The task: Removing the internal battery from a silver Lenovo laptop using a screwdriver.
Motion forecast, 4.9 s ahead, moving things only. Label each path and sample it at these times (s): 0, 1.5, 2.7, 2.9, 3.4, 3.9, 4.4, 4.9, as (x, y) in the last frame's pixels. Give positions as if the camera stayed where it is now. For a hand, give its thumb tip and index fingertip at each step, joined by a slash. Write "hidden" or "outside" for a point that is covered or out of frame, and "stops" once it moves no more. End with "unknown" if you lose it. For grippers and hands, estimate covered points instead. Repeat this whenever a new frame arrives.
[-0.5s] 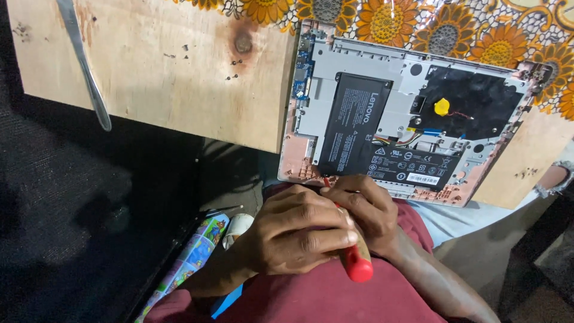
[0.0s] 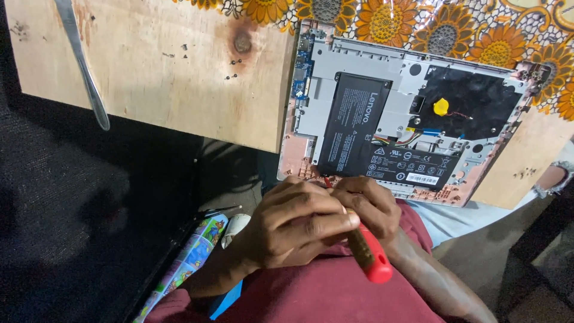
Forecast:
red and tan screwdriver: (359, 238) (418, 234) (422, 236) (421, 234) (514, 261) (495, 209) (446, 216) (473, 217)
left hand: (345, 229)/(353, 220) (321, 172)/(322, 172) (239, 86)/(231, 84) (240, 88)/(231, 83) (236, 100)/(228, 92) (380, 181)/(388, 156) (392, 180)/(404, 150) (396, 179)/(398, 145)
right hand: (332, 208)/(331, 196) (365, 196)/(374, 193) (372, 196)/(384, 196) (372, 194)/(382, 195) (472, 223)/(464, 225) (473, 196)/(473, 185) (437, 206)/(441, 192) (443, 210)/(444, 194)

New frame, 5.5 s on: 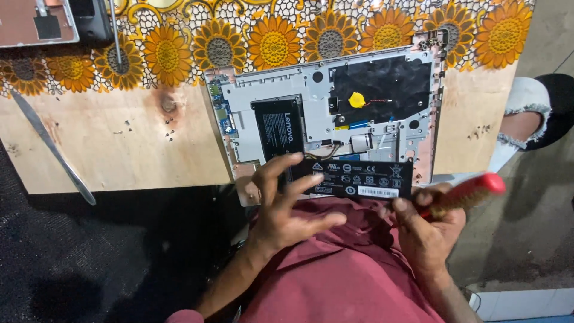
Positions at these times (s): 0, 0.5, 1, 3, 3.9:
red and tan screwdriver: (453, 200) (463, 265) (450, 230) (491, 205) (469, 177)
black L-shaped Lenovo battery: (314, 169) (292, 228) (217, 157) hidden hidden
left hand: (342, 211)/(317, 172) (221, 211)/(243, 190) (135, 168)/(154, 146) (2, 89)/(15, 82) (405, 172)/(393, 122)
right hand: (401, 206)/(423, 204) (394, 259)/(423, 255) (421, 239)/(422, 221) (465, 200)/(526, 192) (447, 169)/(564, 196)

